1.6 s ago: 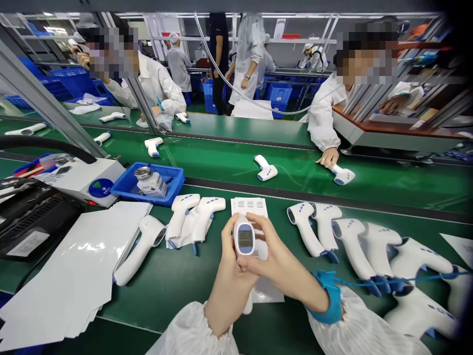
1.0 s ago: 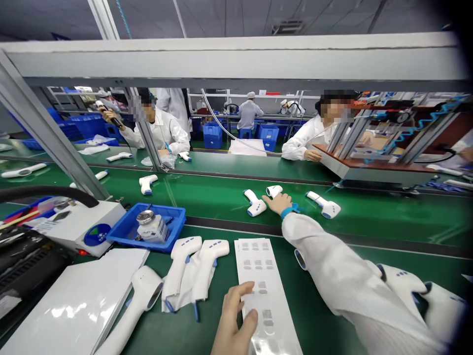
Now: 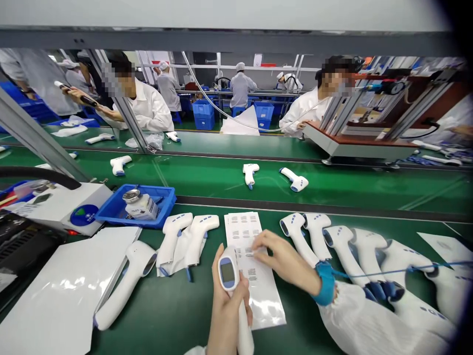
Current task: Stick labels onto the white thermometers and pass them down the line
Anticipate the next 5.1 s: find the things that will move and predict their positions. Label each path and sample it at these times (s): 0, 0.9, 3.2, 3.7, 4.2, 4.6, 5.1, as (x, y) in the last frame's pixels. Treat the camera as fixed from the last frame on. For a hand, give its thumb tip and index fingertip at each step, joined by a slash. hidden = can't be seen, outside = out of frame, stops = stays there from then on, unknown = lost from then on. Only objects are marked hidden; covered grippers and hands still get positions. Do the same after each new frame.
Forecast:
white thermometer: (232, 284) (240, 275) (242, 273) (239, 273) (238, 271) (235, 272) (232, 168)
left hand: (247, 266)/(220, 247) (251, 265)/(234, 241) (245, 266)/(235, 244) (244, 266)/(235, 245) (244, 267)/(235, 244) (248, 286)/(230, 244) (244, 255)/(243, 239)
right hand: (255, 253)/(250, 250) (270, 299)/(270, 303) (248, 253)/(246, 257) (242, 248)/(240, 246) (242, 248)/(237, 252) (236, 282)/(231, 246) (238, 184)/(242, 177)

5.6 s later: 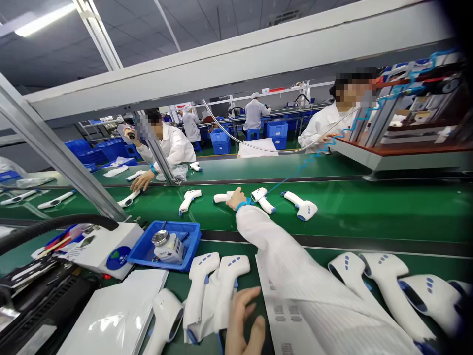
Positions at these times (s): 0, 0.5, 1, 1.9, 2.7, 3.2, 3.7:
white thermometer: (224, 197) (250, 292) outside outside stops
white thermometer: (301, 205) (301, 205) (276, 221) outside outside outside outside
left hand: (249, 306)/(250, 288) (255, 293)/(245, 268) outside/(140, 323) outside/(248, 301) (287, 341)/(262, 292) unknown
right hand: (226, 199)/(230, 195) (269, 208)/(275, 201) (280, 216)/(283, 195) (297, 344)/(289, 348) outside unknown

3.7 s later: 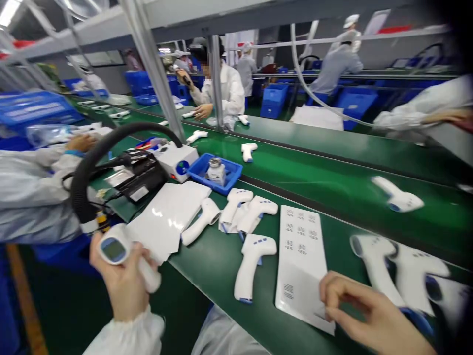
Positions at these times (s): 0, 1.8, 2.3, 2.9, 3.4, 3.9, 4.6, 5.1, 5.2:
white thermometer: (124, 252) hidden (344, 271) (348, 269) (352, 249) (350, 249) (347, 262) (334, 161) (327, 158)
right hand: (323, 311)/(339, 325) (326, 260)/(328, 262) (326, 258)/(329, 261) (324, 257)/(325, 259) (342, 265)/(346, 266) (338, 269)/(344, 262) (351, 241)/(346, 247) (315, 175)/(323, 169) (291, 162)/(299, 160)

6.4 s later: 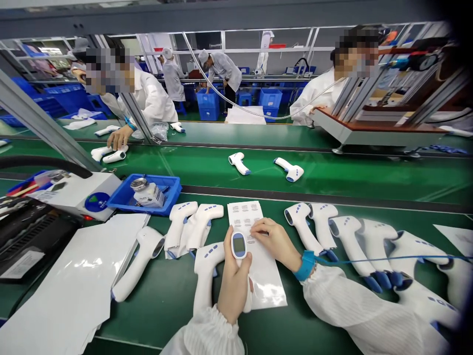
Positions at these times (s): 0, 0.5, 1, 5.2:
white thermometer: (239, 251) (241, 247) hidden (190, 191)
white thermometer: (290, 170) (290, 170) (290, 170) (246, 166)
right hand: (254, 232)/(250, 235) (254, 240)/(255, 241) (244, 237)/(246, 241) (249, 170)/(252, 159)

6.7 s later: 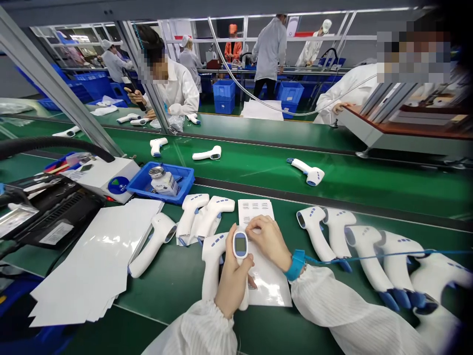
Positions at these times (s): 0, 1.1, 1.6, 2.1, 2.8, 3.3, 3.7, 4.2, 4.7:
white thermometer: (240, 252) hidden hidden (234, 247) (271, 256) stops
right hand: (248, 230)/(247, 234) (282, 186)/(281, 190) (291, 168)/(292, 174) (260, 299)/(264, 293) (274, 241)/(277, 246) (273, 238)/(276, 242) (272, 239)/(275, 242) (270, 237)/(274, 242) (269, 241)/(268, 237)

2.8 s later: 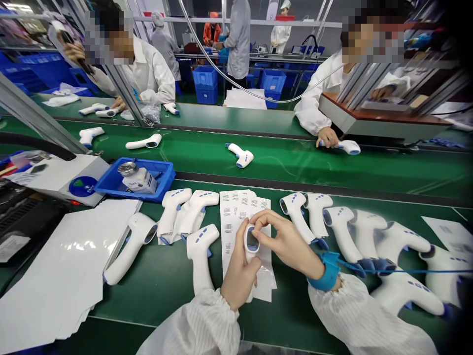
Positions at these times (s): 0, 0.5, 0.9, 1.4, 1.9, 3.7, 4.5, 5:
white thermometer: (251, 247) (253, 247) (253, 246) (252, 245) (251, 245) (75, 135) stops
white thermometer: (240, 155) (240, 155) (240, 155) (240, 155) (240, 155) hidden (225, 262) (215, 260)
stack of label sheets: (244, 222) (244, 222) (244, 222) (244, 222) (244, 222) (244, 222) (247, 244) (244, 236)
left hand: (261, 255)/(248, 218) (259, 257)/(246, 220) (255, 246)/(246, 218) (251, 244)/(245, 221) (252, 243)/(245, 222) unknown
right hand: (256, 231)/(259, 235) (255, 228)/(258, 232) (254, 228)/(257, 232) (253, 227)/(256, 232) (252, 231)/(251, 227) unknown

